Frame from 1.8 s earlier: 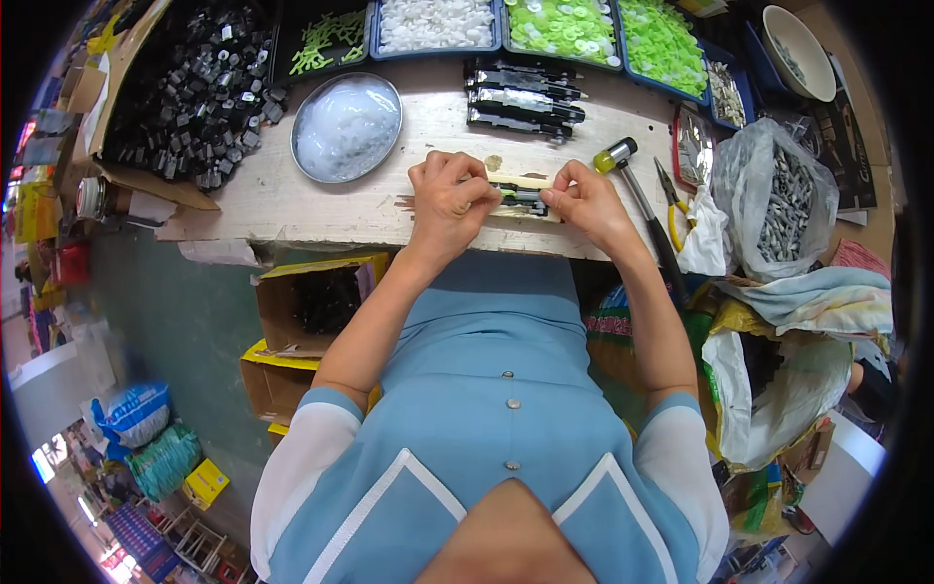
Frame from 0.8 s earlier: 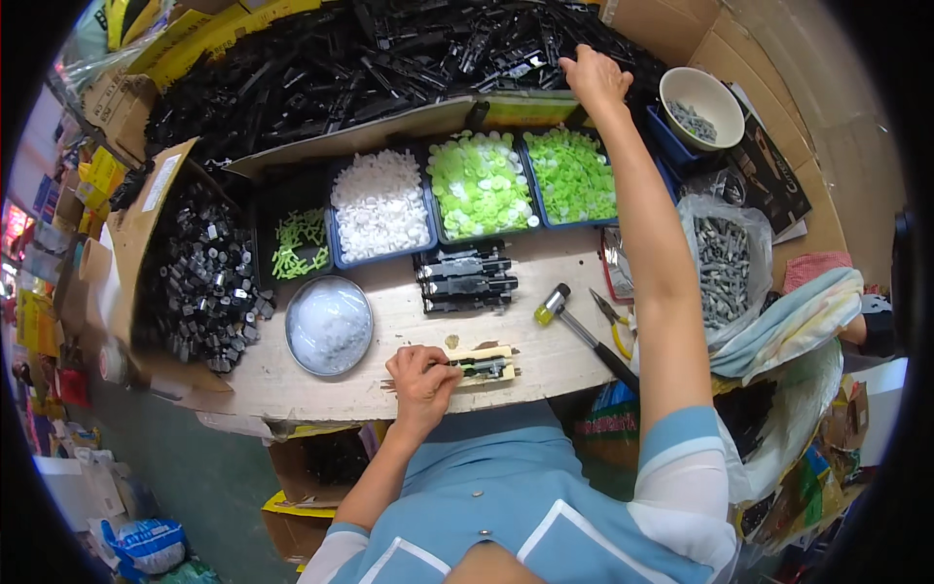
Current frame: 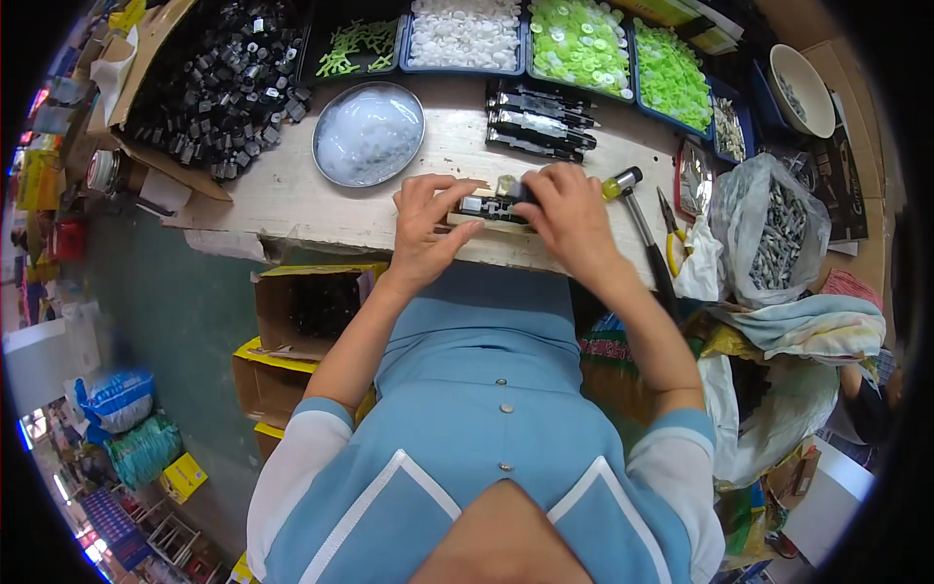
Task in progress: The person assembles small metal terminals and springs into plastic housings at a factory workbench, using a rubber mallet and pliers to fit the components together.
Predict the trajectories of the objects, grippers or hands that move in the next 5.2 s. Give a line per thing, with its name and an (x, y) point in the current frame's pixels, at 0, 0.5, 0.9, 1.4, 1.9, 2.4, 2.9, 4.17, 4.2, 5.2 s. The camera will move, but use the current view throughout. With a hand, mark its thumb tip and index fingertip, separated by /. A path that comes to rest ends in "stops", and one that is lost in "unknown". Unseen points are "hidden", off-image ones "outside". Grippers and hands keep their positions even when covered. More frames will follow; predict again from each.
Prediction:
mallet with yellow and black head: (647, 234) (647, 234) (643, 220) (600, 248) (594, 241) (594, 246) (561, 240) (648, 241) stops
black plastic housing half: (492, 210) (481, 208) (519, 219) (523, 219) (525, 217) (528, 218) (512, 213) (532, 212) (535, 205) (533, 166)
black plastic housing cover: (522, 191) (480, 200) (519, 212) (523, 212) (525, 209) (528, 211) (512, 206) (532, 204) (535, 197) (535, 160)
left hand: (477, 229)/(474, 190) (466, 213)/(473, 174) (467, 215)/(498, 192) (464, 213)/(514, 207) (468, 214)/(514, 208) (467, 213)/(514, 207) (469, 208)/(500, 171) (494, 209)/(511, 193) (498, 208)/(514, 193) (287, 156)/(283, 151)
right hand: (523, 208)/(529, 182) (485, 216)/(487, 194) (627, 194)/(643, 173) (590, 240)/(588, 222) (583, 231)/(585, 218) (577, 231)/(586, 223) (546, 233)/(539, 212) (627, 209)/(631, 198) (633, 217)/(638, 207) outside

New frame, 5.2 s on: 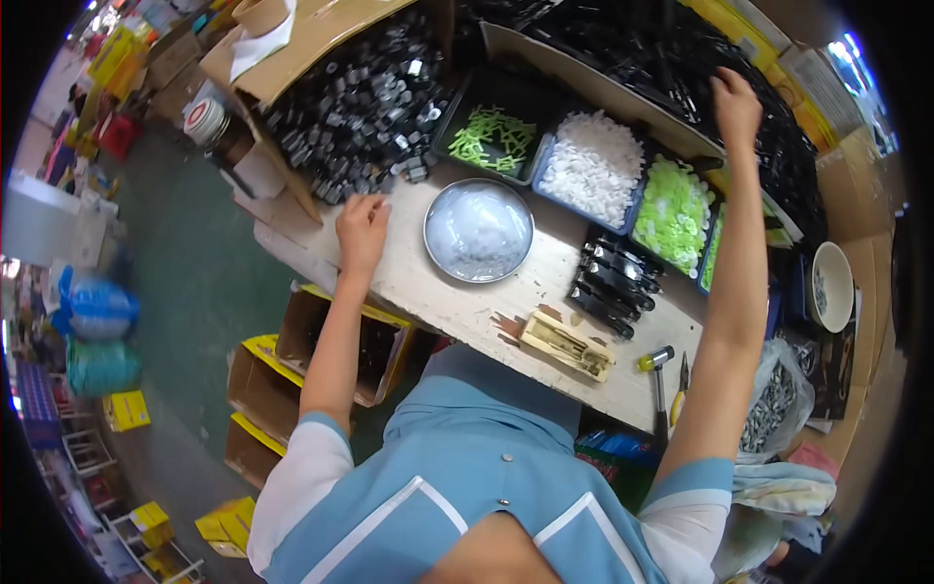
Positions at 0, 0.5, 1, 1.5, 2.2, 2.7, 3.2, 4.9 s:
black plastic housing half: hidden (561, 350) (571, 359) (568, 359) (577, 362) (581, 362) (589, 365) (589, 365)
small glossy black plastic cap: hidden hidden (382, 222) (522, 316) (541, 327) (540, 324) (533, 325) (533, 325)
left hand: (387, 209)/(385, 202) (426, 174)/(413, 168) (386, 227)/(386, 215) (519, 321)/(530, 311) (539, 327)/(538, 319) (537, 325)/(538, 315) (595, 198)/(587, 177) (582, 340)/(590, 325)
right hand: (717, 74)/(719, 66) (588, 364)/(577, 332) (543, 353)/(541, 324) (587, 348)/(586, 339) (583, 353)/(581, 345) (590, 346)/(588, 338) (716, 347)/(719, 344) (598, 332)/(595, 327)

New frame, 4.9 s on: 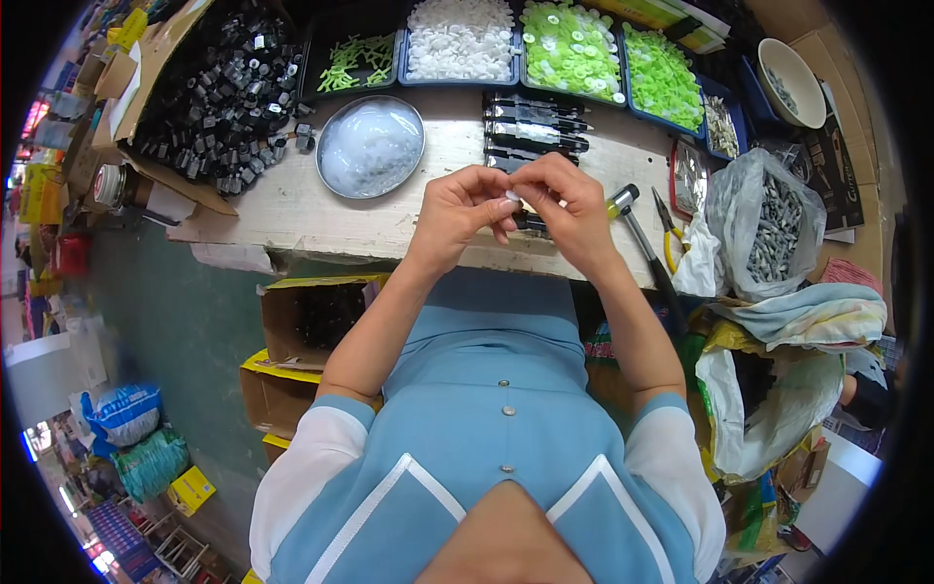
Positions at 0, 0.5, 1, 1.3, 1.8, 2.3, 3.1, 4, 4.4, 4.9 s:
black plastic housing half: (530, 223) (530, 223) (490, 216) (493, 217) (523, 223) stops
small white plastic gear: (511, 196) (497, 192) (491, 210) (491, 213) hidden hidden hidden hidden hidden hidden
pale green plastic gear: hidden hidden hidden hidden hidden hidden hidden (566, 170) (545, 189) (536, 200)
left hand: (512, 203)/(517, 184) (494, 198)/(500, 180) (482, 206)/(484, 191) (481, 210)/(488, 195) (490, 209)/(485, 191) (572, 77)/(571, 64) (570, 75)/(570, 71) (557, 166)/(561, 160) (540, 192)/(542, 183) (526, 210)/(529, 198)
right hand: (526, 187)/(519, 181) (506, 196)/(509, 190) (505, 212)/(505, 208) (505, 212)/(503, 208) (628, 165)/(625, 159) (690, 186)/(687, 183) (685, 182)/(685, 176) (597, 155)/(593, 155) (557, 166)/(555, 171) (537, 180)/(540, 187)

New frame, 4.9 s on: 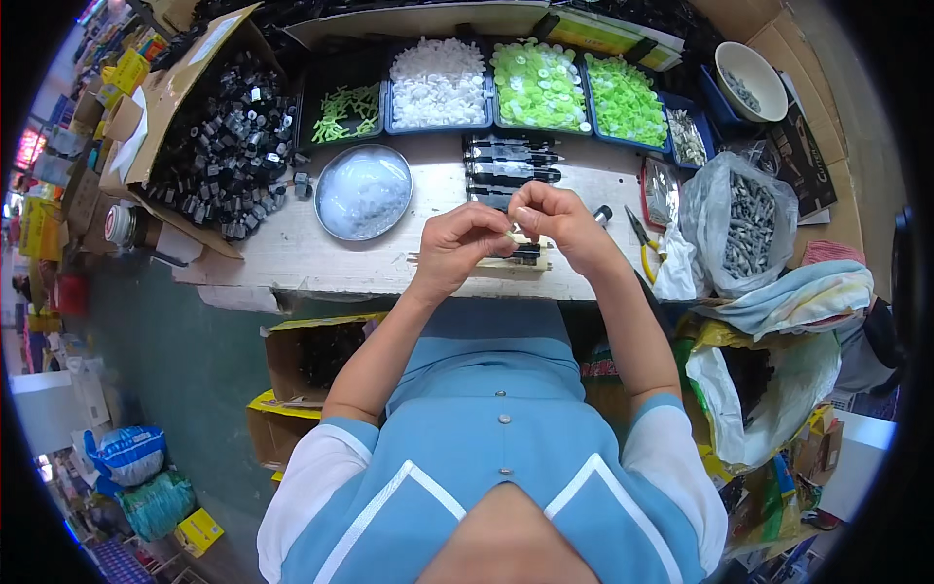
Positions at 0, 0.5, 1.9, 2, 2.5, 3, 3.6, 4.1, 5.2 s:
left hand: (506, 240)/(508, 229) (489, 240)/(497, 233) (478, 261)/(480, 243) (479, 262)/(479, 243) (492, 251)/(491, 228) (512, 231)/(504, 225) (345, 401)/(345, 402) (433, 467)/(435, 469) (441, 474)/(444, 474)
right hand: (513, 213)/(517, 218) (506, 226)/(501, 223) (532, 250)/(524, 244) (529, 257)/(513, 248) (612, 217)/(602, 204) (660, 217)/(663, 211) (588, 114)/(587, 105) (357, 280)/(352, 281) (339, 288)/(338, 286)

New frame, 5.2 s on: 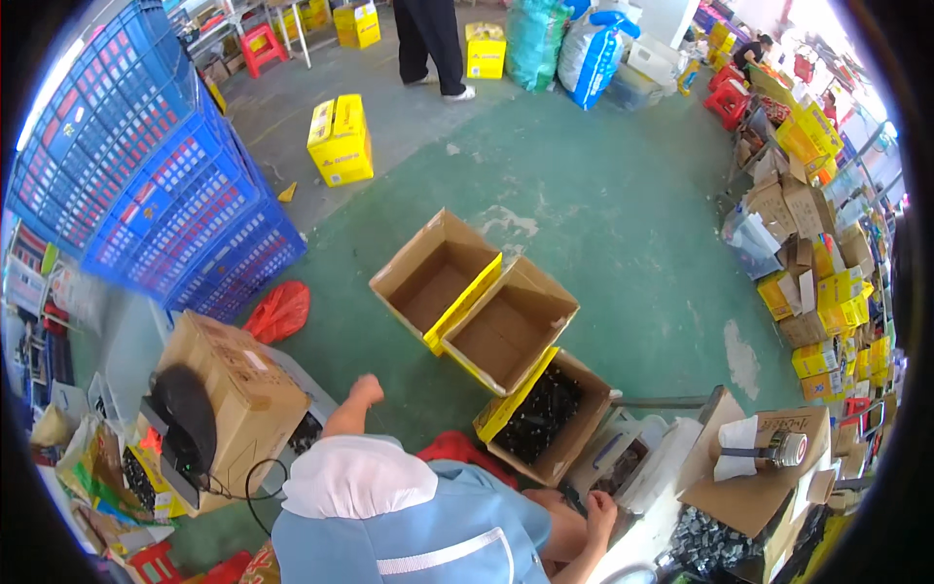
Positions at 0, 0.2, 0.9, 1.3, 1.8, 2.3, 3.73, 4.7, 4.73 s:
left hand: (374, 392)/(371, 391) (335, 352)/(329, 347) (281, 338)/(268, 330) (276, 334)/(274, 334) (326, 377)/(324, 375) (311, 352)/(299, 348) outside outside outside
right hand: (592, 497)/(592, 493) (590, 498)/(590, 494) (608, 498)/(605, 497) (613, 502)/(609, 501) (609, 497)/(608, 496) (610, 495)/(611, 492) outside outside outside

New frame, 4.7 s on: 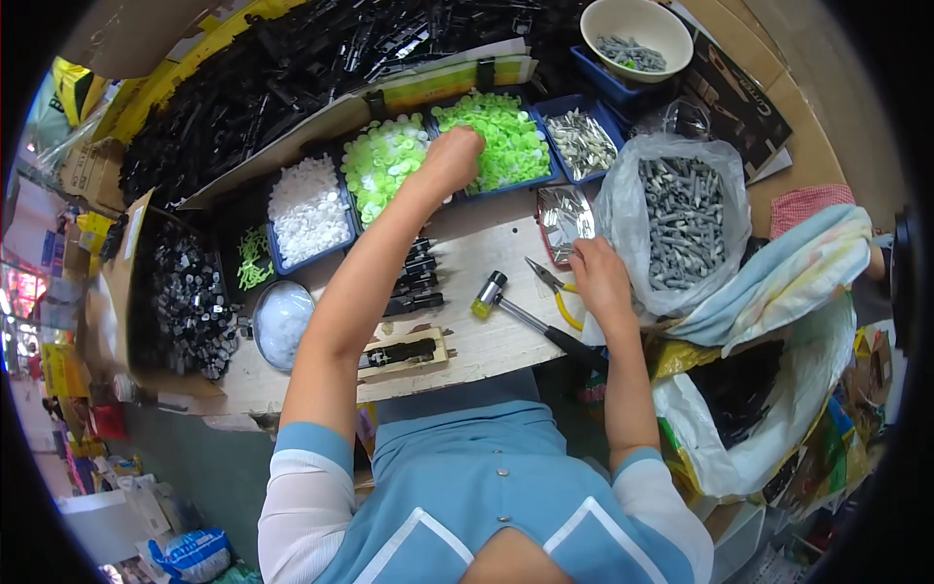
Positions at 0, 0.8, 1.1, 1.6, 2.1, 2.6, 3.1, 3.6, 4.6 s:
small green plastic gear: hidden (473, 129) (440, 202) (378, 351) (376, 354) (386, 352) (389, 357) (385, 357) hidden
left hand: (467, 162)/(475, 152) (468, 137)/(480, 126) (420, 185)/(429, 175) (369, 355)/(372, 342) (366, 357)/(369, 348) (381, 358)/(380, 351) (384, 364)/(383, 352) (368, 352)/(363, 347) (398, 357)/(394, 353)
right hand: (576, 257)/(578, 255) (582, 232)/(577, 227) (588, 237)/(577, 217) (397, 337)/(393, 334) (383, 343)/(382, 343) (388, 347)/(384, 346) (395, 360)/(392, 353) (414, 345)/(411, 342) (424, 338)/(413, 335)

